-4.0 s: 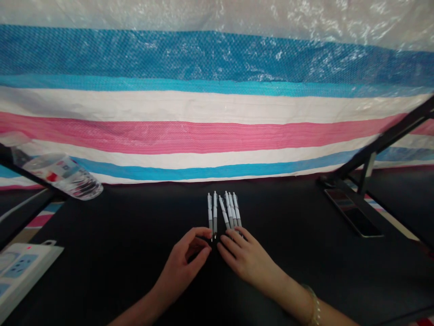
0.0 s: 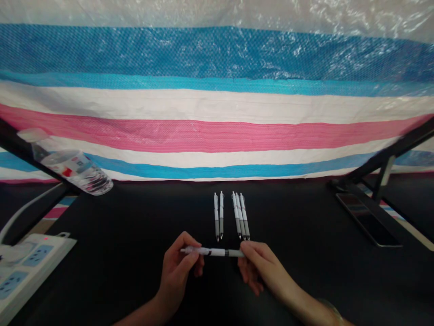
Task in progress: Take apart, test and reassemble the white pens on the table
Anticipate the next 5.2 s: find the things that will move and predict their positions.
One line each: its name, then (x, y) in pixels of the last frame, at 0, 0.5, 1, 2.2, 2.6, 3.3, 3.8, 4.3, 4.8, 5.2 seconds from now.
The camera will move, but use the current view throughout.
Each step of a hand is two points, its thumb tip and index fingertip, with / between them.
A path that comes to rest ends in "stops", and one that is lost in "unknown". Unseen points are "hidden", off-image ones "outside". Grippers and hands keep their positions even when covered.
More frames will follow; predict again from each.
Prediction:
white pen with grey grip: (216, 252) (215, 250) (215, 249) (213, 252) (213, 251) (211, 249) (210, 257) (209, 253) (210, 258) (210, 256)
left hand: (200, 248)/(199, 252) (198, 247)/(197, 251) (198, 247)/(197, 250) (198, 245)/(196, 249) (200, 243)/(197, 247) (210, 241)/(212, 232) (213, 240)/(207, 220) (212, 238)/(203, 216) (214, 241)/(207, 221) (213, 239)/(206, 219)
right hand: (239, 241)/(239, 264) (253, 248)/(257, 249) (259, 246)/(263, 248) (234, 256)/(235, 270) (234, 254)/(236, 273) (226, 268)/(236, 290) (228, 264)/(232, 286) stops

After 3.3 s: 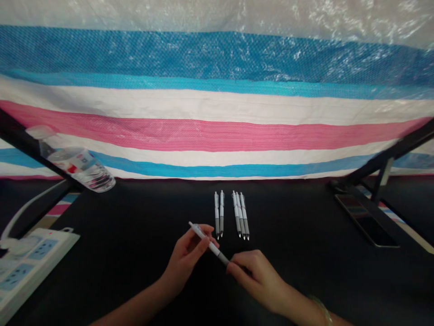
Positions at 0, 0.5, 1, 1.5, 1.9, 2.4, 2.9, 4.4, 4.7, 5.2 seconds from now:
white pen with grey grip: (212, 245) (210, 253) (209, 249) (210, 254) (210, 252) (209, 251) (209, 246) (213, 214) stops
white pen with grey grip: (237, 214) (237, 214) (237, 214) (237, 214) (237, 214) (237, 214) (237, 214) (237, 214) (236, 224) (253, 240)
left hand: (210, 237)/(212, 229) (214, 236)/(207, 217) (212, 234)/(204, 213) (214, 237)/(208, 218) (214, 236)/(207, 217) (214, 234)/(206, 217) (214, 229)/(206, 213) (218, 254)/(220, 237) (215, 258)/(220, 244) (214, 254)/(217, 236)
right hand: (226, 264)/(235, 286) (227, 261)/(231, 282) (228, 262)/(233, 283) (228, 263)/(232, 283) (227, 264)/(232, 283) (227, 264)/(233, 281) (227, 264)/(232, 282) (235, 247)/(228, 240) (234, 255)/(231, 258) (270, 247)/(275, 250)

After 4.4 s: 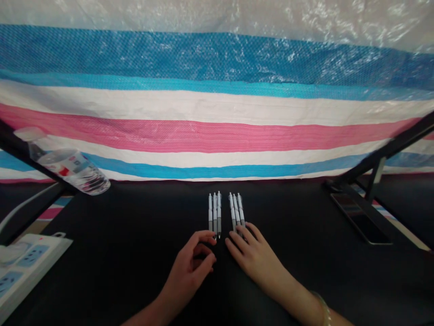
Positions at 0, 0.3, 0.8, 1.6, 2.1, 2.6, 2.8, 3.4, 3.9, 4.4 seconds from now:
white pen with grey grip: (233, 215) (233, 225) (249, 242) (222, 260) (220, 261) (219, 261) (218, 260) (217, 259) stops
left hand: (215, 256)/(217, 239) (213, 260)/(218, 245) (212, 256)/(214, 237) (207, 254)/(206, 262) (202, 254)/(202, 264) (200, 254)/(200, 263) (199, 254)/(200, 262) (199, 252)/(199, 261) stops
right hand: (233, 248)/(226, 241) (232, 257)/(228, 259) (267, 248)/(272, 250) (236, 261)/(236, 277) (237, 263)/(235, 276) (237, 256)/(243, 278) (239, 257)/(241, 277) (240, 255)/(243, 268) (241, 250)/(244, 271) (240, 257)/(243, 261)

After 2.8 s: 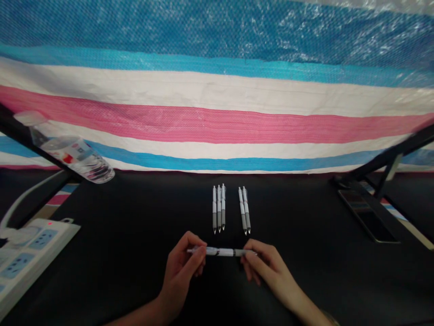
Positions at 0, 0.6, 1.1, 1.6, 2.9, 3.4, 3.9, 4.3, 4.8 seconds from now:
white pen with grey grip: (223, 252) (222, 251) (222, 250) (221, 249) (218, 245) (221, 248) (223, 249) (221, 246) (219, 247)
right hand: (243, 249)/(244, 268) (244, 248)/(247, 260) (246, 243)/(247, 263) (244, 250)/(246, 253) (266, 241)/(268, 243) (246, 251)/(248, 251) (246, 245)/(244, 264) (244, 248)/(243, 251) (244, 247)/(242, 260)

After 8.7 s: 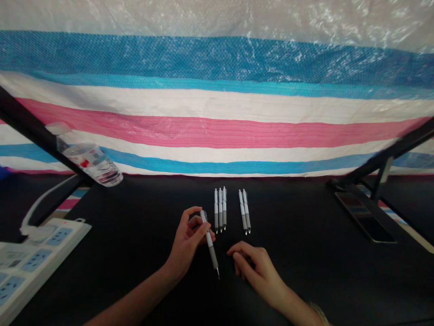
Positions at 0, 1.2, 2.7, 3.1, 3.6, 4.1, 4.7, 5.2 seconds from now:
white pen with grey grip: (210, 243) (213, 206) stops
white pen with grey grip: (243, 211) (243, 211) (245, 220) (261, 230) (232, 246) (228, 247) stops
left hand: (211, 222)/(202, 210) (214, 224)/(213, 209) (223, 257)/(228, 246) (219, 248)/(224, 237) (221, 244)/(220, 247) (218, 244)/(213, 248) (214, 241)/(213, 247) (210, 240)/(211, 244)
right hand: (232, 252)/(226, 258) (250, 239)/(240, 229) (248, 242)/(238, 239) (270, 235)/(276, 236) (250, 240)/(250, 242) (245, 248)/(238, 247) (247, 249)/(241, 254) (248, 244)/(249, 259)

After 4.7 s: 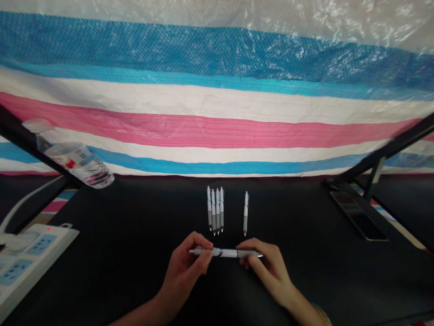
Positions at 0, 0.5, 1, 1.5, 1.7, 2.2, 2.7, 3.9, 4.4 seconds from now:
white pen with grey grip: (227, 253) (225, 250) (223, 248) (222, 247) (222, 245) (218, 243) (218, 243) (221, 246) (221, 247)
left hand: (211, 246)/(210, 252) (207, 245)/(208, 248) (206, 242)/(206, 247) (205, 242)/(205, 247) (204, 242)/(205, 246) (201, 239)/(201, 244) (201, 238)/(201, 243) (205, 239)/(205, 245) (206, 239)/(205, 244)
right hand: (245, 253)/(239, 257) (247, 247)/(248, 263) (248, 244)/(247, 265) (245, 246)/(245, 256) (245, 241)/(245, 255) (254, 245)/(256, 245) (259, 243)/(260, 242) (243, 251)/(244, 249) (242, 246)/(238, 259)

